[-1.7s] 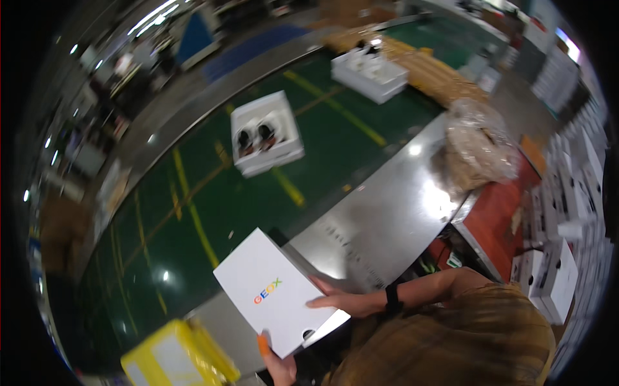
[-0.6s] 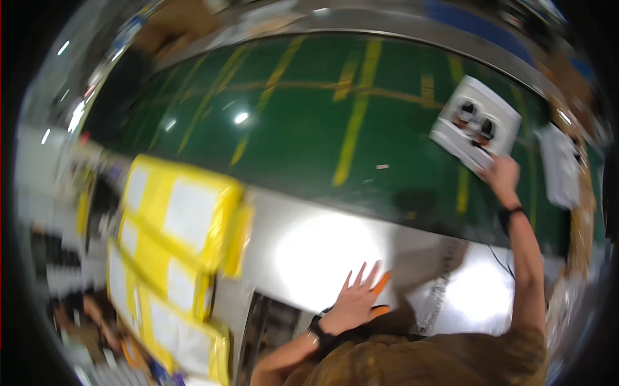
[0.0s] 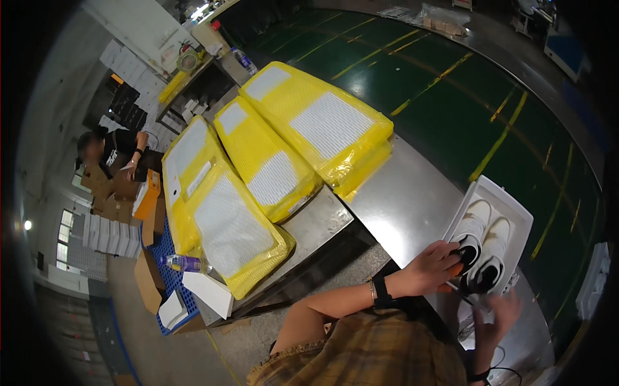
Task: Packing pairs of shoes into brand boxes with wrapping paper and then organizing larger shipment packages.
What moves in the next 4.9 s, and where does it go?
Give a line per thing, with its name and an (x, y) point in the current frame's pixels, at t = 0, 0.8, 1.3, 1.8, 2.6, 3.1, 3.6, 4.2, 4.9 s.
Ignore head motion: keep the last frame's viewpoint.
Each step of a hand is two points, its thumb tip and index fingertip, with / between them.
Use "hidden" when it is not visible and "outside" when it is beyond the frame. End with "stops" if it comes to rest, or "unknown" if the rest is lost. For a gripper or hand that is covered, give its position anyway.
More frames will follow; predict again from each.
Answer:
white shoebox base: (488, 234) (476, 235) (494, 252) (489, 248) (491, 217) (449, 224) (445, 225) (450, 224) (444, 229)
white GEOX shoebox lid: hidden hidden hidden hidden (482, 284) (498, 292) stops
white sneaker with black heel: (468, 236) (454, 235) (541, 306) (521, 336) stops
white sneaker with black heel: (490, 257) (480, 246) (521, 294) (527, 354) (523, 357) stops
left hand: (446, 290)/(464, 263) (435, 276)/(433, 274) (445, 298)/(453, 284) (449, 294)/(449, 286) (469, 225)/(461, 216) (426, 276)/(428, 261) (285, 178)/(274, 174) (323, 138)/(319, 139) (273, 171)/(266, 172)
right hand: (480, 309)/(490, 299) (464, 270)/(461, 261) (533, 343)/(543, 333) (503, 366)/(512, 359) (486, 325)/(500, 312) (457, 295)/(465, 278) (445, 299)/(450, 297) (447, 295)/(453, 292) (440, 300)/(448, 296)

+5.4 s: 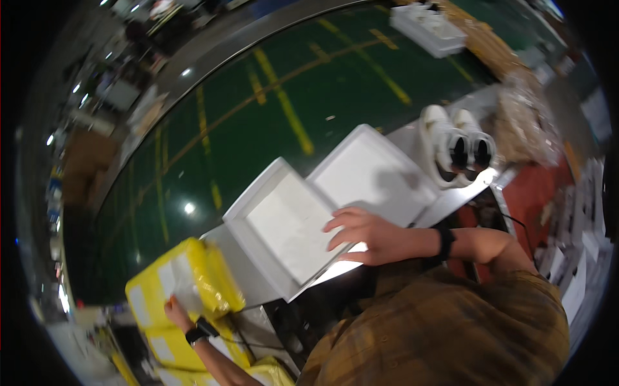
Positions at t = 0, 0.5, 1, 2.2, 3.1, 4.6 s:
white shoebox base: (287, 228) (308, 251) stops
white sneaker with black heel: (444, 145) (444, 145) (444, 145) (288, 178) hidden hidden
white sneaker with black heel: (474, 143) (474, 143) (474, 143) (474, 143) (474, 143) (449, 109)
white wrapping paper sheet: (181, 285) (260, 215) (292, 217) (263, 250) (254, 244) (295, 220)
left hand: (173, 293)/(177, 297) (210, 273)/(204, 268) (210, 294)/(214, 294) (219, 309)/(224, 308) (258, 267)/(222, 245) (321, 229)/(304, 210)
right hand: (343, 262)/(332, 249) (340, 193)/(337, 191) (400, 160)/(397, 130) (324, 196)/(311, 165) (324, 239)/(300, 222) (467, 132)/(473, 122)

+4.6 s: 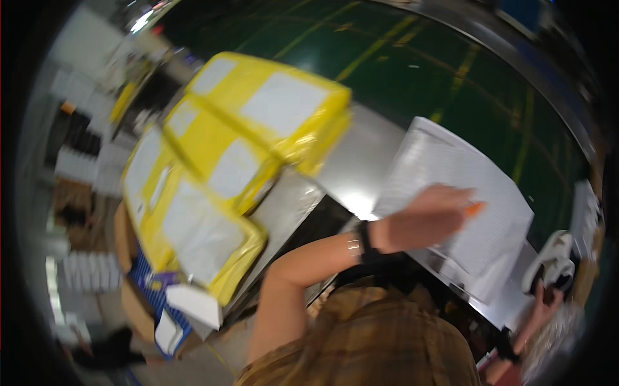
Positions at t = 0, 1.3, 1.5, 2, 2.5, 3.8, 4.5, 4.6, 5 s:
white shoebox base: (426, 188) (426, 188) (426, 188) (426, 188) (451, 200) (448, 205) (548, 269) (572, 272) hidden
white GEOX shoebox lid: (493, 241) (493, 241) (493, 241) (493, 241) (502, 243) (457, 196) (561, 264) (581, 265) hidden
white sneaker with black heel: (550, 265) (457, 203) (467, 195) hidden hidden hidden hidden hidden hidden
white wrapping paper sheet: (459, 198) (483, 229) (488, 232) (477, 207) (456, 199) hidden hidden hidden hidden
left hand: (466, 225)/(472, 201) (454, 173)/(445, 166) (462, 161)/(451, 160) (484, 193)/(498, 161) (423, 234)/(448, 204) (403, 191)/(399, 176) (462, 211)/(462, 210) (467, 241)/(469, 216) (452, 271)/(470, 236)
right hand: (540, 288)/(548, 289) (471, 265)/(457, 263) (487, 263)/(479, 263) (427, 256)/(431, 246) (464, 245)/(470, 233) (459, 231)/(473, 217) (533, 289)/(529, 268) (560, 299)/(558, 282) (582, 247)/(588, 255)

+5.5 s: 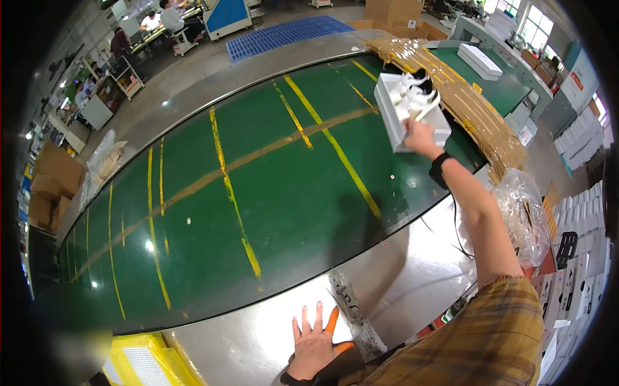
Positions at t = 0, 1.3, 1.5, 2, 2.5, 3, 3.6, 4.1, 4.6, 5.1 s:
white shoebox base: (411, 114) (263, 331) (268, 330) (263, 340) (257, 335) (261, 347) (263, 350) (220, 376) (232, 371) (221, 362)
white GEOX shoebox lid: hidden hidden hidden hidden hidden hidden (337, 344) (338, 286) (353, 282) (298, 363)
white sneaker with gold trim: (406, 89) (209, 338) (212, 347) (202, 352) (226, 324) (419, 244) (415, 276) stops
white sneaker with gold trim: (422, 104) (239, 370) (243, 380) outside (258, 363) (448, 228) (423, 343) stops
left hand: (353, 345)/(336, 313) (268, 365)/(237, 352) (267, 365)/(239, 350) (261, 377)/(248, 360) (264, 374)/(244, 357) (305, 376)/(285, 362) (331, 381)/(320, 380) outside outside outside
right hand: (406, 140)/(405, 129) (268, 342)/(227, 342) (277, 358)/(241, 360) (239, 344)/(215, 339) (279, 320)/(274, 308) (455, 243)/(464, 235) (339, 340)/(322, 316) (385, 294)/(373, 279) (410, 298)/(403, 283) (274, 377)/(270, 372)

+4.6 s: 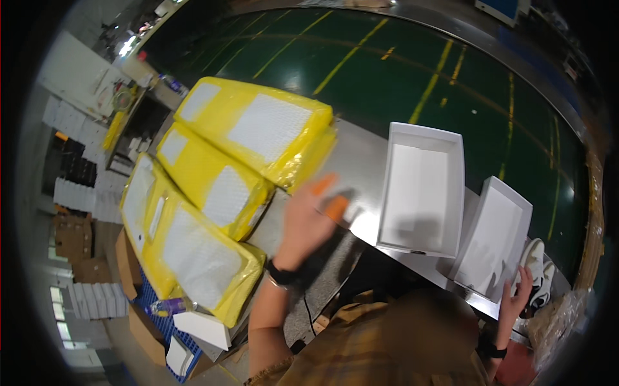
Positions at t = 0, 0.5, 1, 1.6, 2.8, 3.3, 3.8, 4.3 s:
white shoebox base: (422, 190) (418, 177) (426, 179) (427, 191) stops
white GEOX shoebox lid: (493, 239) (498, 226) stops
white sneaker with gold trim: (530, 265) (530, 265) (530, 265) (530, 265) (530, 265) (558, 237) (424, 196) hidden
white wrapping paper sheet: hidden hidden (266, 124) (360, 166) (404, 197) (405, 194) (380, 187) (421, 178)
left hand: (340, 207)/(331, 182) (226, 190)/(221, 194) (264, 143)/(255, 144) (428, 247)/(429, 235) (283, 163)/(275, 156) (282, 160)/(271, 150) (287, 150)/(321, 140) (396, 163)/(405, 136)
right hand: (508, 285)/(520, 268) (442, 227)/(446, 219) (450, 224)/(452, 217) (453, 231)/(442, 207) (536, 292)/(549, 279) (564, 259)/(575, 242) (425, 199)/(429, 188) (418, 218)/(419, 193)

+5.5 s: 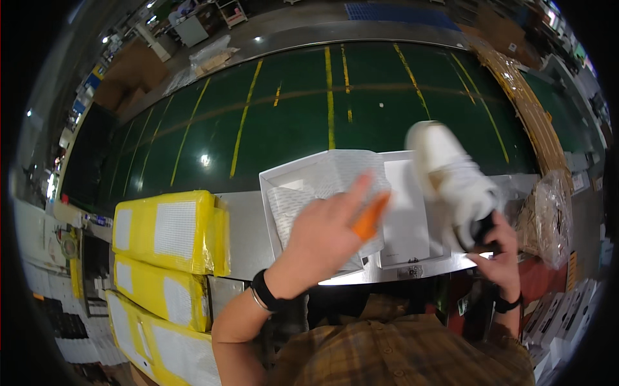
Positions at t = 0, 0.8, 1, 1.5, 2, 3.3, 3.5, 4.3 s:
white shoebox base: (308, 214) (308, 214) (308, 214) (308, 214) (311, 222) (433, 204) (526, 131) hidden
white GEOX shoebox lid: (406, 207) (406, 207) (406, 207) (406, 207) (409, 195) (432, 174) (532, 112) hidden
white sneaker with gold trim: (455, 185) (328, 211) hidden hidden hidden hidden hidden hidden
white wrapping paper sheet: (334, 193) (361, 204) (318, 225) (319, 229) (313, 219) hidden hidden hidden
left hand: (372, 233)/(376, 204) (320, 197)/(312, 204) (311, 204)/(306, 194) (320, 231)/(307, 180) (313, 270)/(316, 245) (286, 264)/(317, 262) (308, 273)/(320, 264) outside
right hand: (468, 257)/(485, 242) (369, 231)/(372, 245) (333, 258)/(334, 251) (352, 233)/(351, 222) (413, 216)/(411, 204) (460, 217)/(450, 201) (556, 158)/(539, 132) (324, 217)/(308, 202)

